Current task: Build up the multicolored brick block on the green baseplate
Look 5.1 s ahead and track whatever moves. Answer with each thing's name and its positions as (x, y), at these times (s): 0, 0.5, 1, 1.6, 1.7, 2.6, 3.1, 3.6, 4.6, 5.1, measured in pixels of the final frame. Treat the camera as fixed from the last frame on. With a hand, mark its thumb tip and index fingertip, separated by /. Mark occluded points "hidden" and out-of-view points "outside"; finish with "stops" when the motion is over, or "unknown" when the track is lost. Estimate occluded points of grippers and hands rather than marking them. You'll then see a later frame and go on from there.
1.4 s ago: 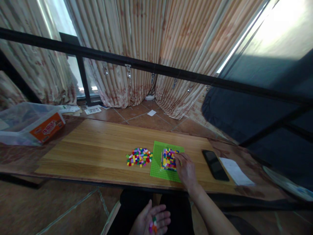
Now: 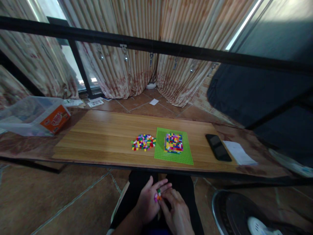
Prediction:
small orange brick: (159, 198) (165, 190) (182, 158) (179, 138) (178, 138) (178, 140) (179, 140) (181, 138) (178, 136) hidden
right hand: (162, 200)/(159, 198) (167, 192)/(164, 193) (183, 158)/(184, 158) (181, 141)/(177, 141) (181, 140)/(177, 141) (180, 141)/(178, 142) (180, 140)/(179, 142) (180, 139)/(180, 143) (178, 136)/(179, 136) (182, 136)/(182, 135)

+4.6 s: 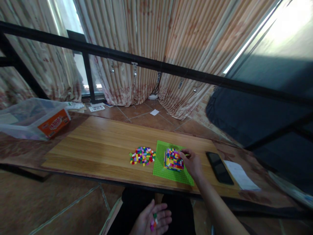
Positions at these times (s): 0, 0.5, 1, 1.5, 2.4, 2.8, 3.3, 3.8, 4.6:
small green brick: (155, 216) (154, 216) (155, 216) (168, 196) (187, 166) (181, 156) (181, 156) (181, 157) hidden
right hand: (180, 152)/(180, 152) (184, 153)/(183, 151) (169, 215)/(162, 212) (160, 220)/(152, 219) (188, 166)/(187, 165) (182, 157)/(183, 155) (181, 157)/(183, 156) (180, 155)/(182, 155) (184, 179)/(183, 176)

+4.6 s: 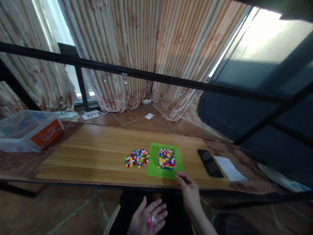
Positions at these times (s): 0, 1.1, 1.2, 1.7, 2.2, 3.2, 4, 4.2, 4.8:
small white brick: (153, 219) (172, 190) (179, 174) (175, 155) (175, 154) (173, 152) hidden hidden hidden
small orange brick: (152, 223) (153, 222) (153, 222) (152, 221) (153, 221) (152, 222) hidden hidden (158, 209)
right hand: (176, 175)/(177, 173) (173, 192)/(170, 190) (180, 176)/(178, 174) (175, 155)/(175, 155) (175, 154)/(175, 154) (175, 151)/(174, 153) (155, 218)/(150, 219) (153, 221)/(149, 223) (158, 211)/(157, 214)

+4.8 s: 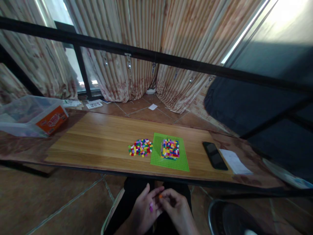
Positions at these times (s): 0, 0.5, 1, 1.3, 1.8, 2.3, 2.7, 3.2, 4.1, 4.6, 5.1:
small orange brick: (160, 196) (182, 161) (172, 146) (172, 145) (171, 144) (172, 142) hidden hidden hidden hidden hidden
small pink brick: (152, 204) (151, 205) (151, 205) (151, 204) (151, 205) (151, 205) (151, 205) (160, 188) (176, 160) (174, 143) (174, 144)
right hand: (160, 198)/(159, 201) (183, 165)/(181, 163) (175, 148)/(171, 148) (174, 147)/(171, 147) (172, 144)/(171, 145) (173, 142)/(171, 144) (176, 153)/(174, 154) (154, 204)/(147, 202) (177, 162)/(175, 161) (175, 144)/(174, 144) (174, 143)/(176, 139)

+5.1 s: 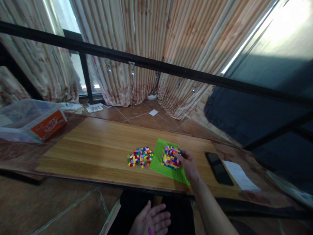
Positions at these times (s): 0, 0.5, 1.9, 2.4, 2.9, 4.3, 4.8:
small magenta brick: (150, 231) (150, 232) (183, 172) (181, 160) (178, 154) (176, 153) hidden
left hand: (151, 200)/(165, 208) (151, 201)/(165, 208) (150, 202)/(164, 208) (151, 203)/(164, 209) (152, 204)/(165, 211) (155, 206)/(166, 212) unknown
right hand: (176, 154)/(178, 149) (179, 153)/(181, 148) (184, 175)/(182, 172) (183, 162)/(183, 159) (178, 154)/(177, 156) (176, 152)/(178, 150) (166, 165)/(167, 144)

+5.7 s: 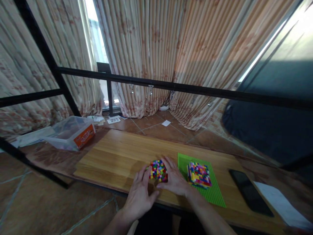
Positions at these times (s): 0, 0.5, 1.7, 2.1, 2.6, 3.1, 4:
left hand: (157, 191)/(152, 168) (161, 187)/(160, 158) (163, 179)/(162, 160) stops
right hand: (158, 188)/(161, 159) (156, 177)/(157, 161) (175, 169)/(171, 167) (171, 175)/(169, 174) (173, 176)/(169, 175) (173, 175)/(168, 175) (170, 171)/(166, 169)

